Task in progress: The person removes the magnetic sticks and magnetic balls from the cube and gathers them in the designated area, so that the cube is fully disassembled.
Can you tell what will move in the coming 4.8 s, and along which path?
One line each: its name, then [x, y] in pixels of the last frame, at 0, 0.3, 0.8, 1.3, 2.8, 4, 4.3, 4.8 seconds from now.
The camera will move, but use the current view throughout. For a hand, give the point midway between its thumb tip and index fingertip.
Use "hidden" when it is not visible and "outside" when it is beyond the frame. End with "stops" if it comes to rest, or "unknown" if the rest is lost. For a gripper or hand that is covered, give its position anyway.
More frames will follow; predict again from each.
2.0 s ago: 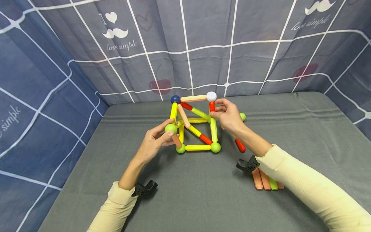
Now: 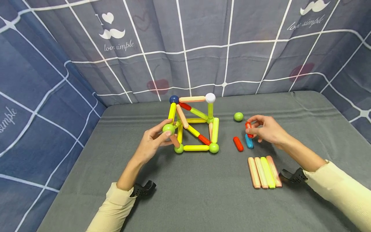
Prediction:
short red magnetic stick: [249, 129] [256, 138] [253, 140] hidden hidden [253, 139] stops
long lime green magnetic stick: [215, 130] [215, 130] [215, 130] [215, 130] [219, 129] [280, 166] [281, 170] [284, 175]
right hand: [246, 127] [253, 136] [251, 135] [229, 130] [219, 130] [276, 160] [276, 163] [277, 156]

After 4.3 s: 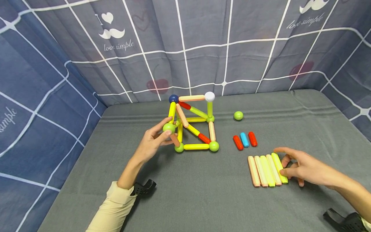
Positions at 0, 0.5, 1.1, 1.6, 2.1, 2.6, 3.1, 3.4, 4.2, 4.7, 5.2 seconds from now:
long peach magnetic stick: [182, 115] [182, 115] [182, 115] [181, 115] [182, 115] [189, 120] [213, 131] [237, 135] [285, 156] [291, 166] [292, 168]
right hand: [276, 162] [276, 155] [209, 125] [178, 110] [177, 109] [185, 113] [208, 125] [232, 130] [277, 148] [283, 156] [282, 158]

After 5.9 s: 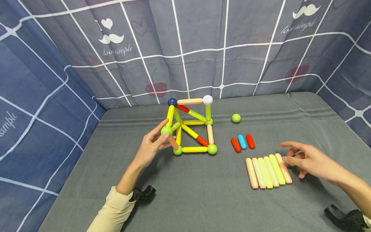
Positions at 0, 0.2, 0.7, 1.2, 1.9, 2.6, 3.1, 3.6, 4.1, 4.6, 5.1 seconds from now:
magnetic stick cube frame: [191, 128] [192, 129] [194, 133] [195, 135] [194, 136] [185, 136] [187, 139] [192, 143] stops
green magnetic ball: [166, 131] [168, 132] [179, 144] [182, 148] [181, 148] [184, 150] [209, 144] [219, 145] [217, 143] [217, 143] [221, 135]
short lime green magnetic stick: hidden hidden hidden hidden hidden hidden [196, 149] [206, 152] [204, 151] [204, 151] [205, 138]
long peach magnetic stick: [173, 143] [174, 144] [184, 154] [187, 159] [185, 159] [187, 160] [207, 155] [215, 155] [214, 151] stops
long yellow magnetic stick: [170, 115] [171, 116] [176, 126] [177, 130] [175, 129] [170, 136] [185, 140] [195, 146] stops
left hand: [167, 127] [167, 128] [178, 136] [174, 130] [168, 120] [156, 123] [164, 134] [175, 145] [173, 146] stops
right hand: [281, 153] [275, 149] [234, 149] [222, 151] [221, 152] [213, 140] [208, 126] [205, 125] [215, 131] [210, 146] [214, 135]

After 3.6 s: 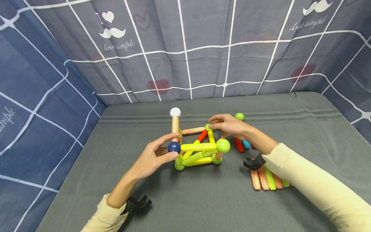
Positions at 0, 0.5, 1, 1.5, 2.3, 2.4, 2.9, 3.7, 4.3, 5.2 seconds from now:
green magnetic ball: [223, 146] [222, 145] [222, 145] [226, 137] [246, 134] [255, 132] [273, 132] [269, 141] [266, 131] [249, 118]
short lime green magnetic stick: [209, 153] [208, 152] [208, 152] [210, 139] [230, 133] [239, 131] [262, 131] [262, 136] [262, 141] [262, 141]
right hand: [208, 124] [220, 132] [214, 148] [219, 137] [242, 132] [250, 130] [269, 129] [264, 141] [263, 130] [248, 117]

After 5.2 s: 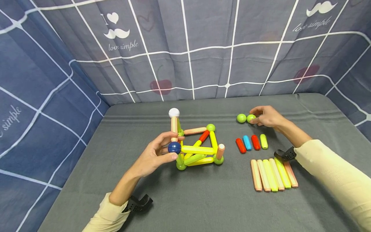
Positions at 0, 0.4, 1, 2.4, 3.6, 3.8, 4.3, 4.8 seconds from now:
long peach magnetic stick: [220, 152] [220, 152] [221, 153] [232, 148] [300, 171] [301, 172] [297, 167] [297, 167]
right hand: [250, 118] [253, 117] [220, 158] [227, 148] [290, 161] [291, 161] [287, 154] [230, 152]

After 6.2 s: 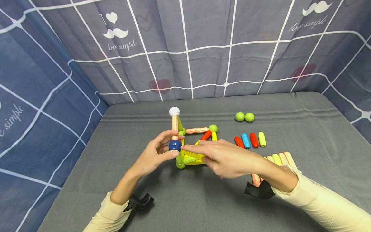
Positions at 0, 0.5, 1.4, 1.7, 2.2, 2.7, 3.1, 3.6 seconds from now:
long yellow magnetic stick: [193, 153] [195, 158] [200, 158] [210, 159] [238, 160] [286, 160] [299, 164] [299, 166]
right hand: [192, 154] [190, 157] [191, 158] [201, 158] [230, 157] [279, 156] [290, 157] [292, 156]

